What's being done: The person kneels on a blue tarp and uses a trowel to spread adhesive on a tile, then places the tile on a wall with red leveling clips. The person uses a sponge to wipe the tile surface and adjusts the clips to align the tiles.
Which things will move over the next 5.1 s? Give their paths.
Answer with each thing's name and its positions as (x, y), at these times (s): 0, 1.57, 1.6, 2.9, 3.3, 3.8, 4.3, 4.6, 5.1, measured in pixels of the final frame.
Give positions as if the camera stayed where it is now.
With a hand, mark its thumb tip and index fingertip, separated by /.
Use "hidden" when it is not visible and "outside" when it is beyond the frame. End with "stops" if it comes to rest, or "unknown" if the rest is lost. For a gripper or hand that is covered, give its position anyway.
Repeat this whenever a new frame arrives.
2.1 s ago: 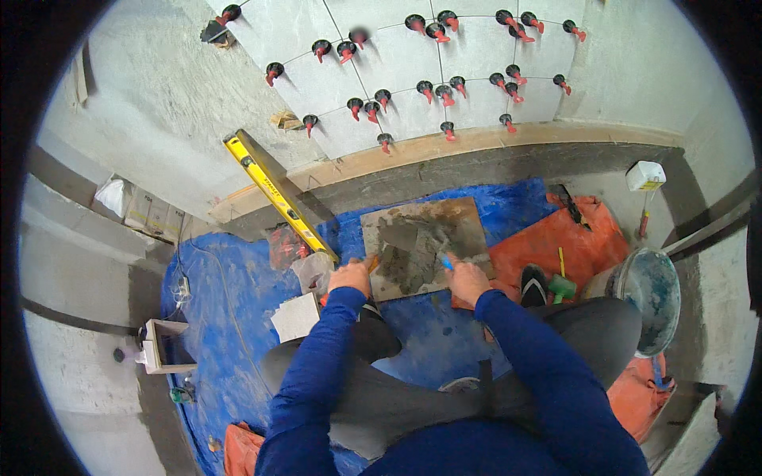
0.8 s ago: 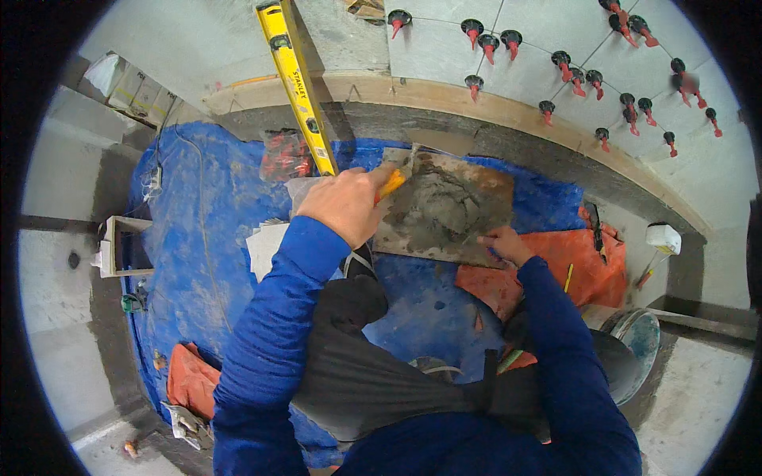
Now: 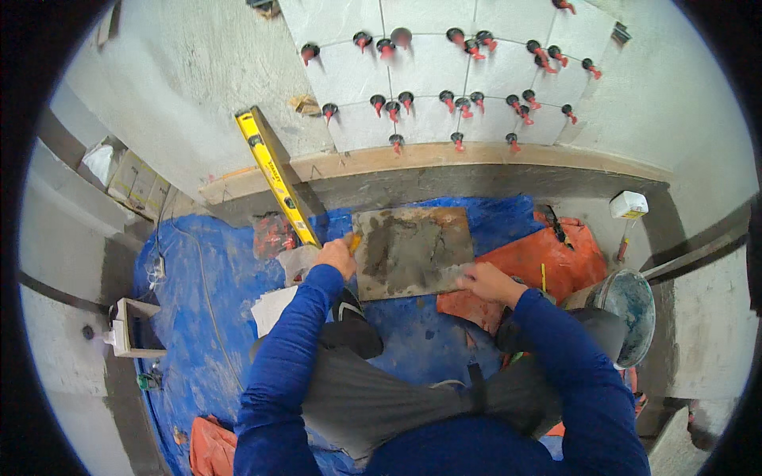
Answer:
orange-handled trowel: (356, 240) (384, 273) (383, 274) (370, 293) (447, 270) (639, 345) (617, 353) (607, 356) (581, 353)
trowel with blue and white handle: (462, 280) (439, 297) (438, 298) (463, 285) (507, 274) (695, 330) (632, 337) (630, 331) (639, 316)
left hand: (346, 254)/(354, 230) (381, 281)/(382, 291) (382, 280)/(382, 290) (368, 311)/(366, 282) (454, 272)/(454, 267) (501, 231)/(508, 209) (307, 227)/(302, 217) (271, 260)/(265, 253) (276, 273)/(271, 264)
right hand: (458, 278)/(463, 275) (430, 314)/(425, 286) (431, 315)/(425, 287) (455, 298)/(453, 283) (460, 263)/(461, 268) (650, 338)/(655, 330) (589, 339)/(592, 334) (592, 325)/(602, 322) (585, 332)/(586, 330)

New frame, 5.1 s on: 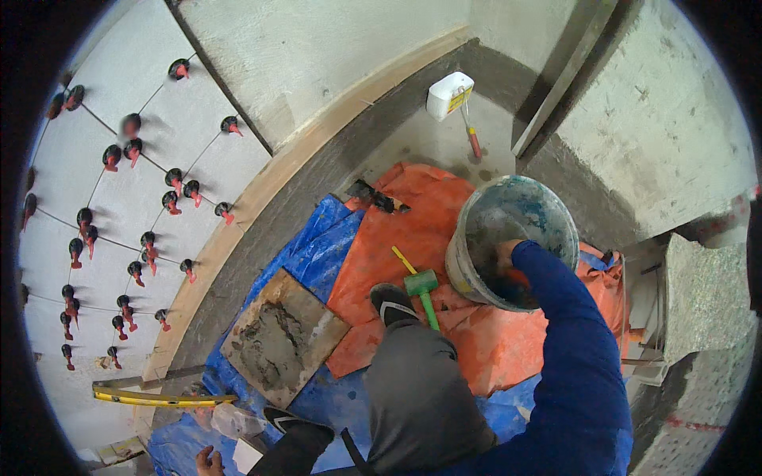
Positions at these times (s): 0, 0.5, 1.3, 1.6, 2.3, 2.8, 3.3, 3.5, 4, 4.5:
orange-handled trowel: (513, 275) (530, 202) (518, 235) (518, 235) (511, 253) (529, 249) (550, 228) (536, 229) (531, 215) (531, 215)
trowel with blue and white handle: (536, 227) (534, 208) (511, 263) stops
small mortar-stained cup: hidden hidden (476, 263) (473, 255) (474, 247) (474, 247) (474, 247) (474, 247) (474, 247) hidden
left hand: (215, 452)/(209, 447) (212, 447)/(207, 441) (222, 452)/(213, 446) (224, 453)/(216, 447) (223, 444)/(214, 436) (226, 442)/(220, 433) (226, 443)/(219, 434) (223, 428)/(218, 419) (439, 258)/(436, 242) (511, 247)/(507, 241)
right hand: (497, 261)/(498, 256) (499, 225)/(499, 219) (491, 278)/(495, 267) (483, 280)/(491, 272) (520, 263)/(523, 254) (531, 251)/(541, 247) (568, 233)/(570, 231) (540, 229)/(539, 227) (493, 252)/(497, 251) (516, 225)/(513, 221)

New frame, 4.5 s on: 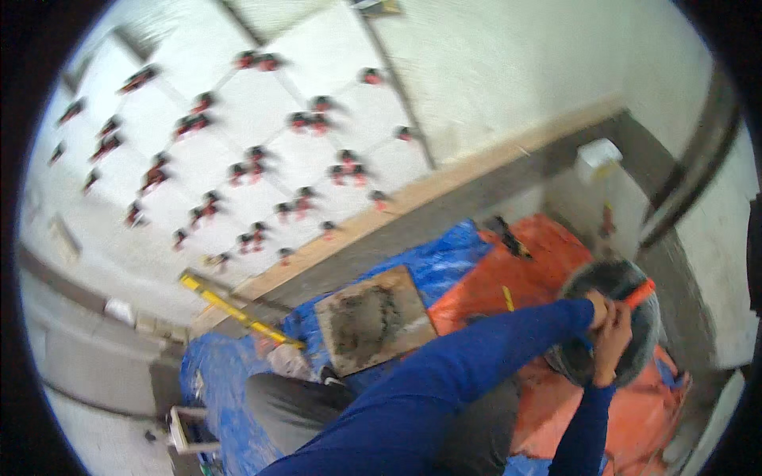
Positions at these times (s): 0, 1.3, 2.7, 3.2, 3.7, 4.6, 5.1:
left hand: (600, 327)/(600, 320) (244, 428)/(229, 421) (269, 278)/(264, 272) (269, 254)/(260, 258) (276, 259)/(274, 266) (276, 254)/(273, 251) (273, 292)/(275, 289)
right hand: (610, 307)/(610, 302) (665, 352)/(687, 345) (395, 292)/(396, 279) (394, 314)/(393, 295) (383, 319)/(382, 301) (376, 336)/(377, 319) (389, 277)/(391, 268)

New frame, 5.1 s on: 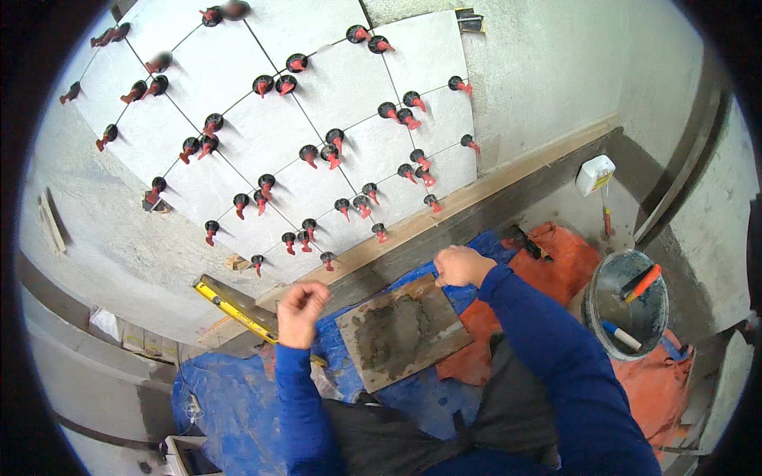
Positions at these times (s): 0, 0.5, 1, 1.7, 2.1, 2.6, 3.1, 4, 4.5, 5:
left hand: (325, 297)/(324, 294) (352, 351)/(342, 335) (356, 343)/(346, 326) stops
right hand: (443, 279)/(442, 270) (441, 215)/(449, 219) (429, 207)/(438, 207) (435, 198)/(434, 210) (433, 204)/(435, 207) (431, 204)/(440, 208) (432, 205)/(441, 205) (436, 206)/(437, 216) (440, 202)/(437, 211) (439, 207)/(449, 212)

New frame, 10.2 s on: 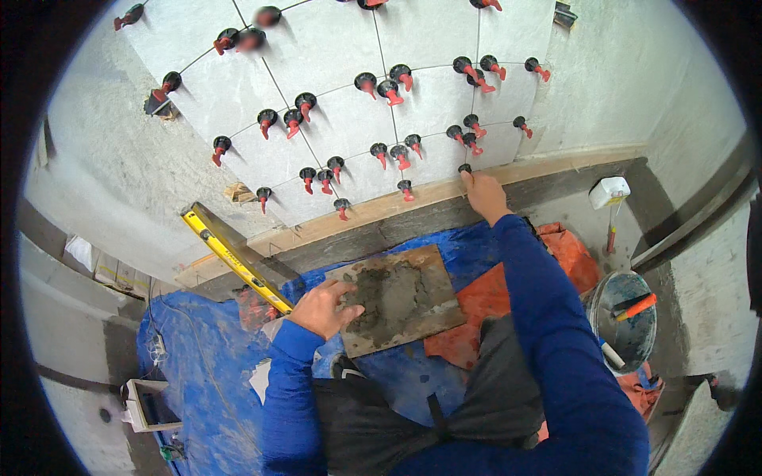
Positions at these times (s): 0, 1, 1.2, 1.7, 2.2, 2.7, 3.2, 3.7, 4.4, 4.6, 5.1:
left hand: (359, 312)/(352, 289) (364, 313)/(358, 290) (364, 315)/(357, 290) (389, 298)/(380, 283) (451, 178)/(456, 188) (451, 175)/(459, 184) (454, 174)/(464, 181) (452, 175)/(459, 180) (462, 177)/(460, 188) (462, 176)/(463, 188) (452, 175)/(451, 188)
right hand: (466, 173)/(472, 184) (467, 175)/(474, 185) (469, 176)/(477, 186) (463, 206)/(471, 207) (522, 205)/(525, 207) (522, 213)/(529, 214) (504, 212)/(511, 210) (503, 214)/(508, 210) (493, 217)/(498, 213) (488, 218)/(495, 214) (496, 221)/(502, 218)

